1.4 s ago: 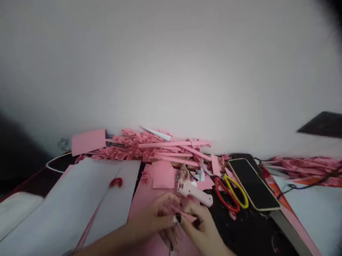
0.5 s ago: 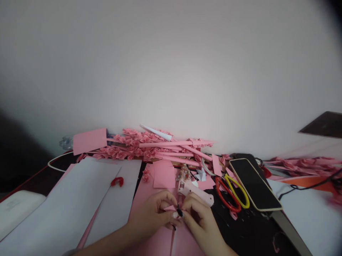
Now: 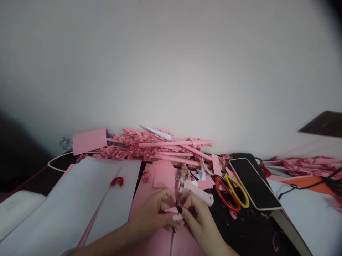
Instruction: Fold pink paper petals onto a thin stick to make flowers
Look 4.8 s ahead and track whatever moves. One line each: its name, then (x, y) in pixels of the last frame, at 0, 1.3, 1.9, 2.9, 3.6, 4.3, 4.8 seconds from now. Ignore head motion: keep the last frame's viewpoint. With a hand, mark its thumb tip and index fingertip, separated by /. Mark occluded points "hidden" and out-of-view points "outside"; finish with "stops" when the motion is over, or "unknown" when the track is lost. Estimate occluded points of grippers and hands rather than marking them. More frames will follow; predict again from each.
small folded pink paper piece: (176, 213) (176, 212) (176, 213) (177, 216) (176, 216) (176, 213) (181, 196)
left hand: (182, 218)/(173, 207) (183, 219)/(174, 206) (183, 217)/(178, 204) (182, 222)/(177, 205) (182, 221)/(177, 205) (179, 219)/(175, 198) (177, 205)/(179, 197)
right hand: (181, 206)/(186, 215) (183, 206)/(186, 215) (183, 206)/(187, 217) (181, 204)/(187, 220) (179, 210)/(182, 227) (180, 208)/(187, 221) (187, 201)/(186, 218)

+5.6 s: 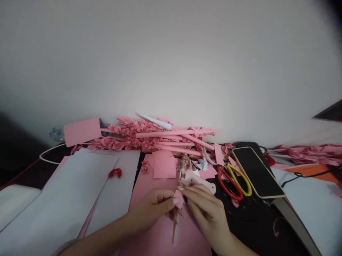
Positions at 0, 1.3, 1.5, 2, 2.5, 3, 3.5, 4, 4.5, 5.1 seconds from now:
small folded pink paper piece: (179, 199) (179, 213) (178, 215) (179, 197) (177, 199) (178, 199) (178, 200) (179, 199) (178, 202) (178, 205)
left hand: (182, 200)/(182, 214) (186, 225)/(184, 234) (187, 228)/(184, 236) (178, 197)/(179, 199) (181, 202)/(182, 201) (182, 202)/(185, 197) (181, 202)/(186, 198) (183, 201)/(184, 201) (181, 202)/(184, 206) (181, 202)/(181, 211)
right hand: (189, 199)/(178, 191) (181, 207)/(190, 222) (181, 209)/(193, 225) (184, 199)/(188, 218) (184, 200)/(176, 190) (185, 196)/(177, 192) (185, 198)/(177, 194) (187, 198)/(180, 197) (185, 199)/(180, 202) (185, 201)/(177, 202)

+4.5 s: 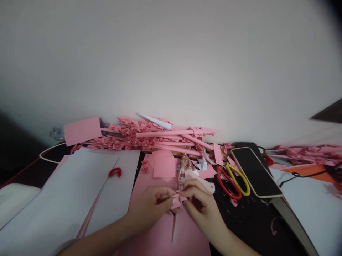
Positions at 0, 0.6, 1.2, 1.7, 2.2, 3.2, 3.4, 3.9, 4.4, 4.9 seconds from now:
small folded pink paper piece: (177, 201) (177, 204) (173, 196) (174, 197) (178, 211) (180, 198) (179, 198) (177, 199) (177, 201) (177, 203)
left hand: (181, 200)/(183, 204) (181, 200)/(180, 209) (176, 188)/(178, 196) (177, 195)/(178, 199) (181, 211)/(179, 200) (179, 198)/(184, 193) (178, 200)/(184, 193) (173, 201)/(181, 200) (173, 199)/(177, 201) (176, 194)/(172, 220)
right hand: (185, 198)/(180, 201) (185, 200)/(177, 201) (187, 210)/(175, 191) (187, 206)/(175, 191) (181, 203)/(186, 219) (182, 201)/(186, 216) (182, 202)/(186, 216) (181, 209)/(186, 220) (180, 207)/(186, 220) (181, 206)/(187, 221)

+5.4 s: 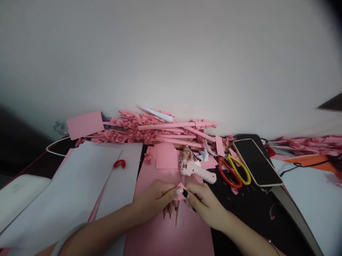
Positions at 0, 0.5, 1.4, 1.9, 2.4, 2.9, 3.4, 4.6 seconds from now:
small folded pink paper piece: (181, 192) (181, 192) (177, 186) (181, 197) (182, 189) stops
left hand: (182, 189)/(175, 207) (180, 189)/(174, 209) (178, 189)/(165, 207) (175, 216)/(181, 218) (178, 186)/(179, 199) (176, 192)/(174, 205) (176, 191)/(174, 204) (182, 189)/(183, 198)
right hand: (184, 193)/(190, 207) (184, 192)/(190, 209) (188, 189)/(198, 203) (178, 210)/(180, 213) (183, 192)/(188, 209) (184, 191)/(192, 201) (187, 193)/(187, 202) (188, 187)/(181, 187)

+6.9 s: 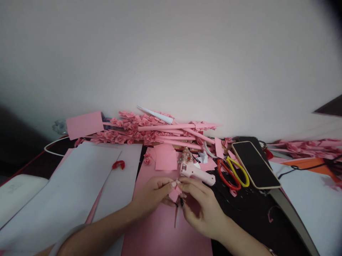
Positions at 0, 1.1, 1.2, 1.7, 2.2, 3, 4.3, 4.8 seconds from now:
small folded pink paper piece: (175, 191) (181, 202) (181, 202) (182, 197) (181, 190) (178, 191) (180, 195) (181, 196)
left hand: (179, 183)/(181, 192) (182, 201)/(184, 191) (184, 202)/(184, 191) (185, 197)/(182, 189) (180, 191)/(181, 188) (173, 188)/(180, 188) (180, 190)/(173, 210) (182, 192)/(174, 210)
right hand: (186, 202)/(176, 190) (183, 191)/(191, 206) (183, 193)/(190, 208) (184, 192)/(191, 206) (186, 188)/(191, 201) (183, 194)/(189, 205) (183, 193)/(189, 206) (184, 192)/(189, 206)

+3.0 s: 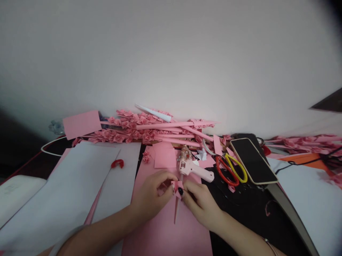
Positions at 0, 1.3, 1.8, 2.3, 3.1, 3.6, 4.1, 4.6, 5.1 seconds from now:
left hand: (173, 185)/(179, 185) (179, 187)/(173, 207) (181, 189)/(174, 207) (181, 195)/(178, 209) (179, 185)/(179, 194) (179, 187)/(181, 193) (179, 186)/(182, 191) (180, 186)/(182, 191) (179, 187)/(184, 194)
right hand: (182, 191)/(188, 202) (182, 190)/(188, 203) (183, 189)/(188, 203) (183, 190)/(190, 204) (179, 191)/(183, 187) (183, 186)/(185, 190) (182, 186)/(185, 191) (180, 190)/(184, 190) (183, 183)/(188, 190)

